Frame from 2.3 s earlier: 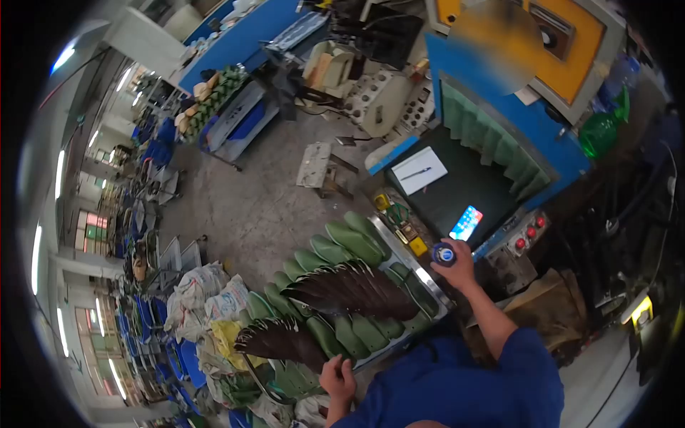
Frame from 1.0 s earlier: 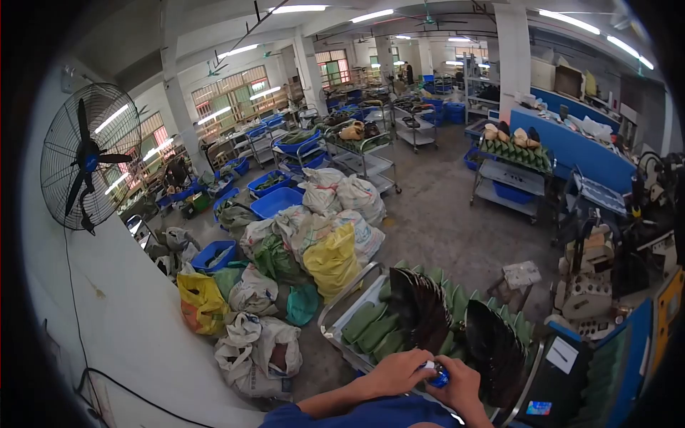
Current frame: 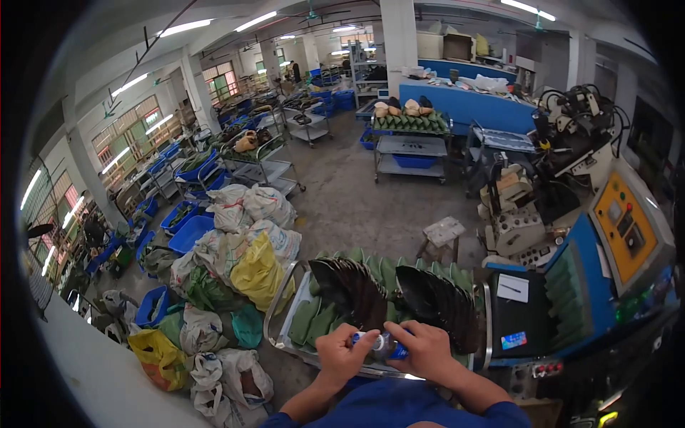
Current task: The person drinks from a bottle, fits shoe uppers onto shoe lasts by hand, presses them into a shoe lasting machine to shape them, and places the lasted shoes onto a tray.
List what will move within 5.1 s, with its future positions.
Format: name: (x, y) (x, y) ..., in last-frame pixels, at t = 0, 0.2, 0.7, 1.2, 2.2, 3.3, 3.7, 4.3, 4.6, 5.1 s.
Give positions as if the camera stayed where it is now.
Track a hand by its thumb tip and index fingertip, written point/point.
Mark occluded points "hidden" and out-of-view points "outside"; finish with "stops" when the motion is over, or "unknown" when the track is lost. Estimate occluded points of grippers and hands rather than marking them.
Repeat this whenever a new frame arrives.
plastic drink bottle with blue label: (390, 347) (403, 346) (465, 336) (515, 332) (548, 326) (412, 362) (416, 367) (419, 371) stops
bottle cap: (356, 338) hidden hidden hidden hidden (401, 352) (402, 357) (408, 362) stops
left hand: (376, 335)/(361, 340) (338, 333)/(340, 340) (355, 310)/(360, 311) (366, 274)/(371, 274) (399, 278)/(405, 276) (408, 357)/(407, 341) (418, 358)/(398, 358) (420, 368)/(414, 357) (417, 372)/(409, 365) (407, 369)/(412, 354)
right hand: (393, 360)/(388, 325) (399, 355)/(400, 318) (423, 358)/(461, 348) unknown

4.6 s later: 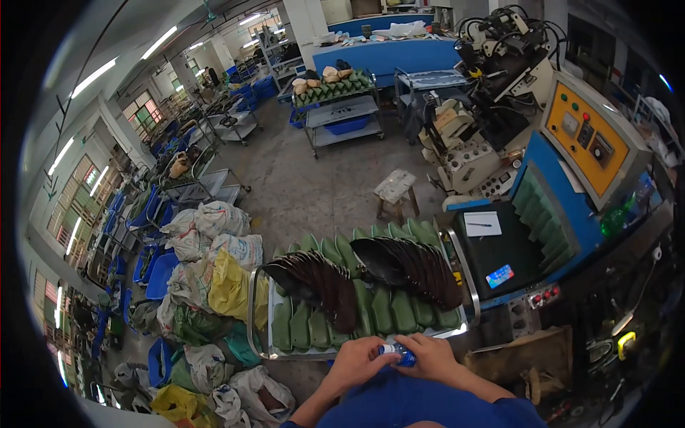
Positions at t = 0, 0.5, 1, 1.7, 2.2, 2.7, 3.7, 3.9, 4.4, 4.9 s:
plastic drink bottle with blue label: (401, 354) (400, 354) (402, 352) (402, 352) (487, 309) (484, 283) hidden hidden (463, 284) (463, 284)
bottle cap: (385, 350) (388, 349) (389, 347) (391, 344) (482, 300) (487, 282) hidden hidden (463, 283) (463, 283)
left hand: (395, 357)/(386, 350) (384, 355)/(385, 338) (395, 354)/(395, 340) (401, 340)/(397, 339) (452, 335)/(444, 312) (409, 310)/(402, 301) (405, 312)/(403, 309) (403, 312)/(401, 311) (379, 327)/(378, 326) (360, 320)/(334, 312)
right hand: (397, 366)/(398, 338) (396, 366)/(398, 337) (399, 365)/(401, 337) (406, 364)/(406, 334) (485, 319)/(495, 294) (478, 284)/(489, 274) (481, 286)/(486, 275) (489, 286)/(494, 278) (478, 287)/(483, 279) (469, 285)/(475, 276)

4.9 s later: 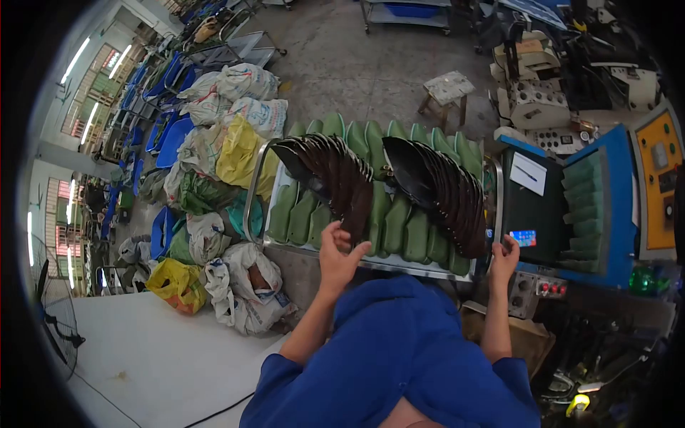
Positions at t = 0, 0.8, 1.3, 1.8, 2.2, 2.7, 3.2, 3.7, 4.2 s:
smaller stack of brown shoe uppers: (332, 178) (318, 167) (259, 154) (264, 152) (264, 160) stops
larger stack of brown shoe uppers: (441, 189) (441, 189) (441, 189) (441, 189) (443, 190) (443, 168) (387, 196) (353, 201) (337, 201)
left hand: (368, 246)/(339, 225) (337, 207)/(299, 175) (270, 179)/(245, 160) (274, 173)/(247, 162) (431, 191)/(414, 173) (453, 186)/(440, 161) (342, 216)/(362, 207) (319, 215)/(336, 209) (330, 258)/(322, 238)
right hand: (496, 244)/(505, 236) (505, 260)/(515, 254) (498, 261)/(508, 254) (484, 252)/(496, 245) (465, 221)/(480, 211) (441, 230)/(479, 214) (401, 204)/(383, 185) (354, 211)/(342, 200) (370, 222)/(347, 242)

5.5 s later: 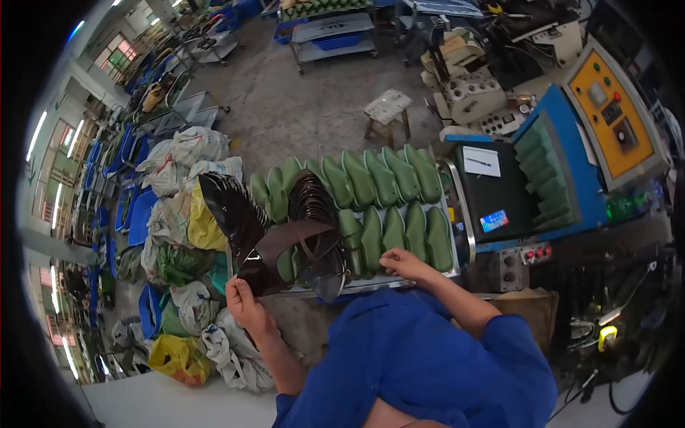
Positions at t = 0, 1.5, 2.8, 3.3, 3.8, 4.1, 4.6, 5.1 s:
brown leather shoe upper: (276, 255) (366, 261) (509, 340) (512, 336) (513, 342) (507, 382) (532, 358) (551, 329)
green plastic shoe last: (416, 230) (465, 297) (496, 373) (496, 368) (492, 368) (497, 410) (509, 382) (530, 347)
left hand: (237, 281)/(244, 277) (366, 262)/(370, 244) (537, 362)/(537, 357) (539, 354)/(538, 348) (541, 363)/(541, 357) (540, 421)/(549, 419) (549, 383)/(557, 370) (558, 348)/(558, 344)
right hand: (381, 261)/(382, 260) (454, 327)/(454, 320) (475, 400)/(491, 390) (486, 398)/(486, 394) (486, 398)/(483, 397) outside/(528, 413) (539, 406)/(545, 394) (565, 363)/(561, 354)

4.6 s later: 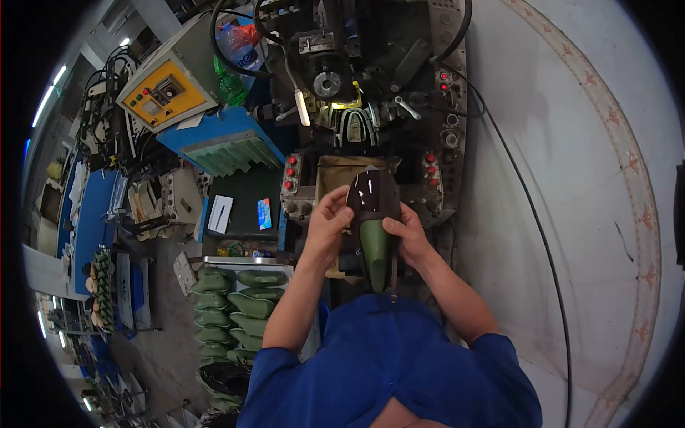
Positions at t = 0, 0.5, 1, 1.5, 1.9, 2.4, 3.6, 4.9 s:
brown leather shoe upper: (374, 197) (354, 145) (352, 124) (351, 123) (353, 128) (353, 129) (348, 124) (348, 124)
green plastic shoe last: (374, 246) (358, 186) (351, 153) (350, 150) (354, 156) stops
left hand: (352, 208)/(347, 189) (347, 173)/(347, 171) (341, 144)/(342, 147) (338, 139)/(345, 144) (340, 156)/(345, 163) (342, 156)/(345, 163) (326, 266)/(328, 265) (269, 393)/(255, 399)
right hand: (383, 222)/(376, 207) (366, 160)/(362, 163) (362, 129)/(354, 137) (360, 121)/(351, 133) (377, 151)/(365, 154) (378, 152)/(369, 154) (433, 281)/(433, 282) (366, 296)/(367, 293)

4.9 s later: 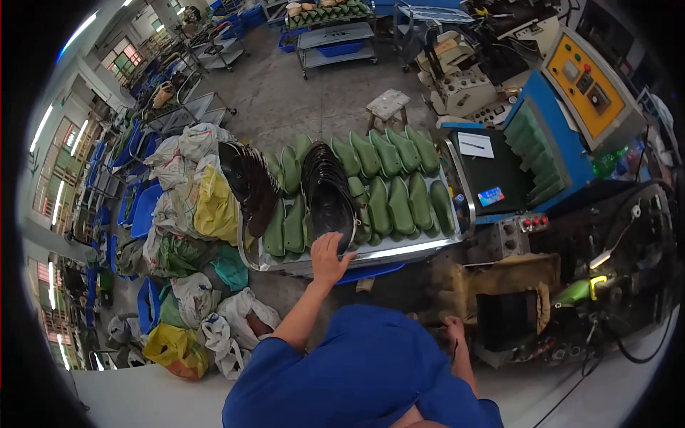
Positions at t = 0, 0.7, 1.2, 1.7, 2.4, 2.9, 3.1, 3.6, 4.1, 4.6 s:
brown leather shoe upper: hidden (328, 212) (266, 180) (267, 195) (288, 179) (451, 244) (514, 298) (534, 316) stops
green plastic shoe last: (421, 203) (421, 203) (421, 203) (421, 203) (421, 202) (494, 291) (516, 315) (508, 329) (507, 323) (508, 323)
left hand: (351, 251)/(339, 235) (322, 223)/(323, 224) (237, 183)/(244, 182) (237, 188)/(241, 184) (276, 178)/(272, 159) (445, 231)/(451, 220) (518, 278)/(528, 267) (544, 300)/(543, 297) stops
right hand: (446, 318)/(447, 317) (340, 228)/(356, 202) (347, 224)/(358, 210) (411, 219)/(434, 222) (425, 200)/(423, 207) (475, 317)/(479, 312) (495, 338)/(501, 334) (509, 358)/(510, 342) (501, 352)/(501, 346) (503, 352)/(500, 349)

